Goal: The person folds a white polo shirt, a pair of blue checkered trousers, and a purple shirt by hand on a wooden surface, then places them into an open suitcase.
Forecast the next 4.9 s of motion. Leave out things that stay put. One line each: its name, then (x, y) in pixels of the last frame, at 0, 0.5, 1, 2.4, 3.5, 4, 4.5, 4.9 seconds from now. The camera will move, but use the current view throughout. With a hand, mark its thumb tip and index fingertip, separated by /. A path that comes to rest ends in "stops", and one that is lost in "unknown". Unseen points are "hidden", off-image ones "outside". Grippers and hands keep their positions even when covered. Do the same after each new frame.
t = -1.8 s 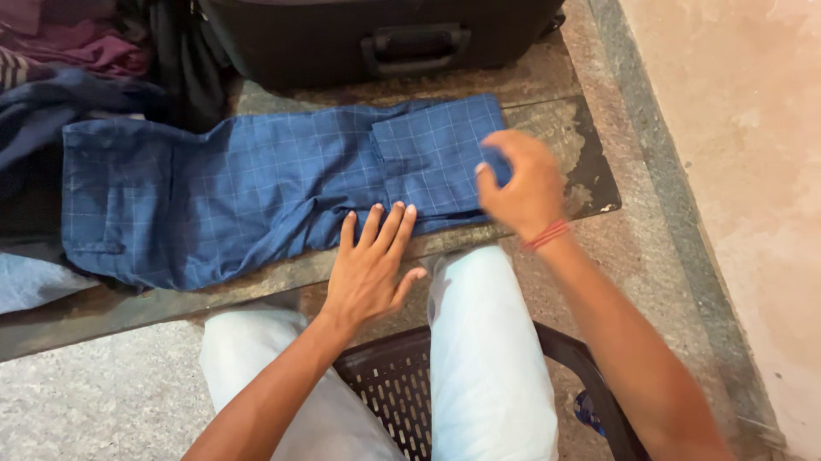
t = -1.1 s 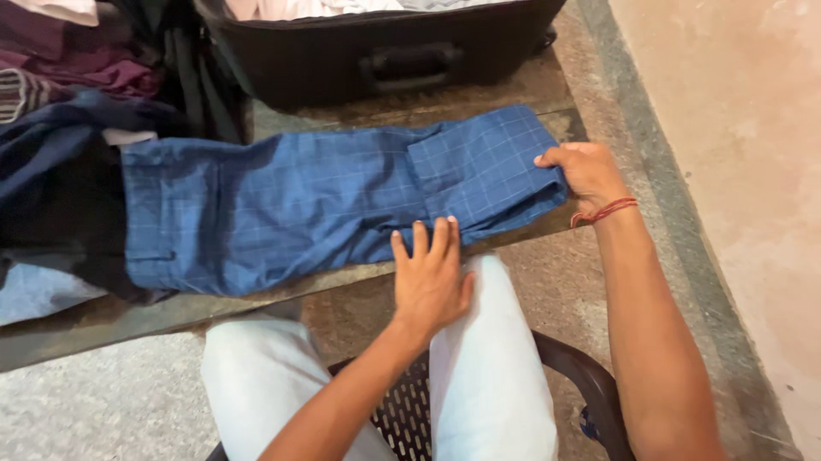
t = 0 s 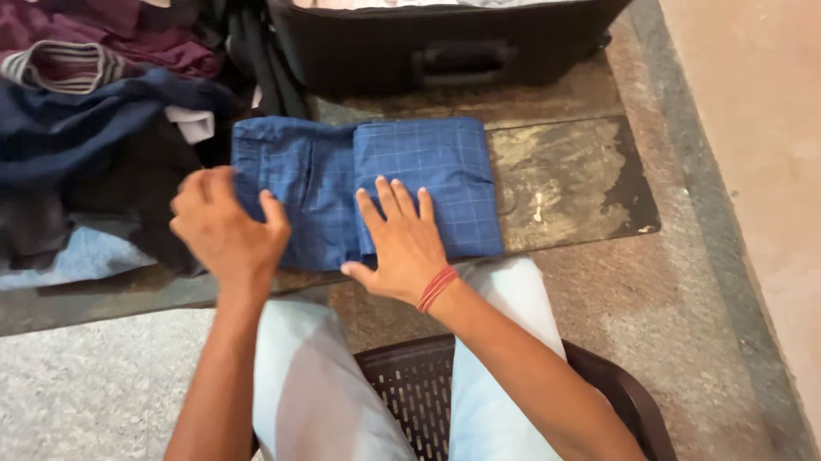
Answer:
blue checkered trousers: (367, 192) (362, 194) (374, 189) (377, 207) (331, 204) (341, 211) stops
left hand: (267, 199)/(237, 183) (269, 205)/(264, 212) (270, 187)/(274, 180) (252, 246)/(266, 246) (271, 208)/(245, 207) (278, 210)/(272, 225) stops
right hand: (348, 264)/(364, 190) (338, 248)/(369, 191) (410, 196)/(406, 159) (470, 180)/(467, 128) (386, 219)/(412, 164) (416, 237)/(419, 182) stops

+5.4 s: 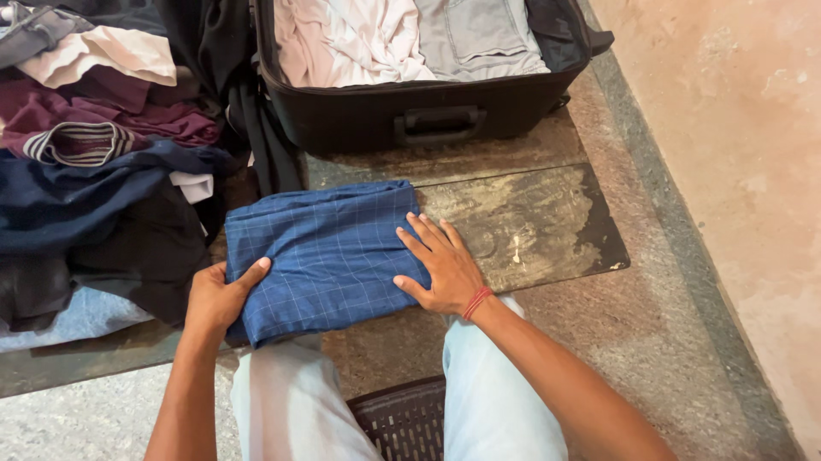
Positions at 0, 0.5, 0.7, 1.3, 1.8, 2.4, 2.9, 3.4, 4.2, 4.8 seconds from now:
blue checkered trousers: (325, 260) (326, 262) (330, 261) (358, 221) (450, 14) (493, 31) (500, 31) stops
left hand: (267, 262)/(262, 273) (265, 262)/(262, 264) (267, 255)/(265, 244) (325, 168)/(333, 157) (444, 21)/(432, 23) (506, 77)/(474, 74) (542, 107)/(504, 84) (511, 194)/(498, 127) (406, 255)/(368, 213) (409, 254)/(371, 211)
right hand: (396, 280)/(399, 230) (397, 283)/(401, 228) (411, 259)/(426, 209) (474, 231)/(478, 214) (466, 236)/(474, 215) (466, 233)/(474, 213) (475, 233)/(482, 212) (474, 233)/(482, 212) (421, 265)/(427, 214) (417, 265)/(423, 214)

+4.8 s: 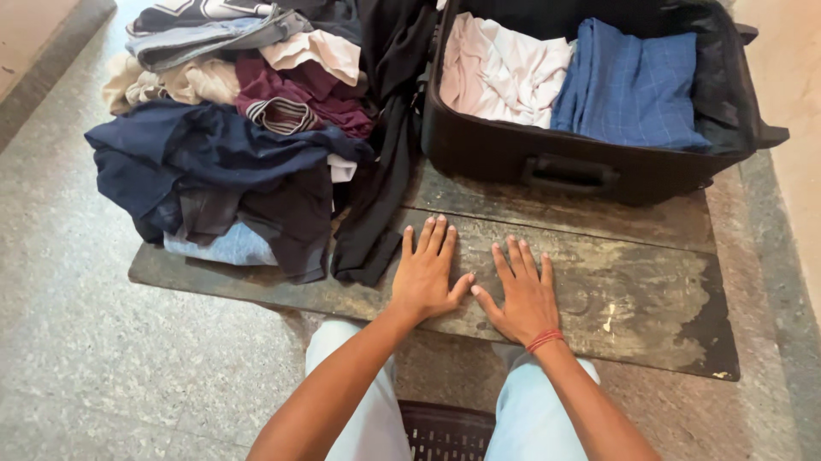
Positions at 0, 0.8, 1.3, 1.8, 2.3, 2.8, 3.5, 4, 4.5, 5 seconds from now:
purple shirt with striped cuffs: (301, 100) (301, 100) (287, 96) (379, 129) (390, 165) (512, 234) (576, 265) (511, 290) (464, 285) (471, 288)
left hand: (471, 277)/(449, 227) (468, 280)/(452, 234) (281, 114)/(254, 99) (472, 237)/(472, 231) (490, 338)/(490, 309) (381, 244)/(352, 212) (449, 278)/(442, 267) (477, 307)/(473, 284) (397, 223)/(402, 211) (401, 243)/(401, 213)
right hand: (476, 290)/(497, 245) (475, 292)/(499, 247) (469, 287)/(493, 244) (475, 292)/(499, 247) (487, 292)/(493, 263) (684, 256)/(704, 247) (584, 250)/(594, 246) (568, 241)/(563, 238) (545, 253)/(575, 245) (554, 255)/(566, 222)

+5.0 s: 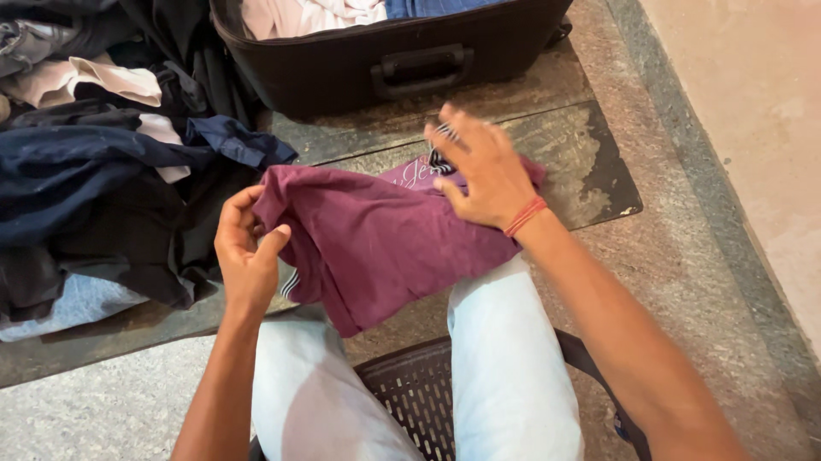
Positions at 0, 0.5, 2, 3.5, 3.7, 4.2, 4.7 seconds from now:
purple shirt with striped cuffs: (391, 237) (396, 236) (404, 230) (374, 266) (356, 245) (387, 241) (415, 255)
left hand: (280, 226)/(264, 193) (266, 216)/(267, 211) (289, 231)/(295, 205) (325, 237)/(330, 226) (243, 223)/(251, 214) (261, 266)/(291, 241) (259, 285)/(293, 284)
right hand: (446, 174)/(446, 135) (482, 152)/(503, 102) (465, 157)/(469, 150) (399, 201)/(366, 194) (444, 151)/(428, 158) (487, 140)/(476, 128) (489, 157)/(492, 168)

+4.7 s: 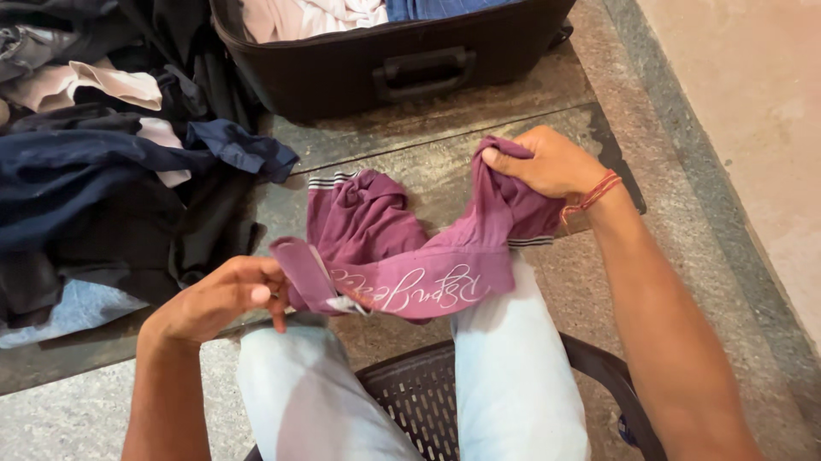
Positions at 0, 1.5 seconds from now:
purple shirt with striped cuffs: (417, 256) (471, 151)
left hand: (260, 289)/(294, 287) (337, 114)/(356, 119)
right hand: (490, 156)/(493, 168) (519, 164)/(546, 170)

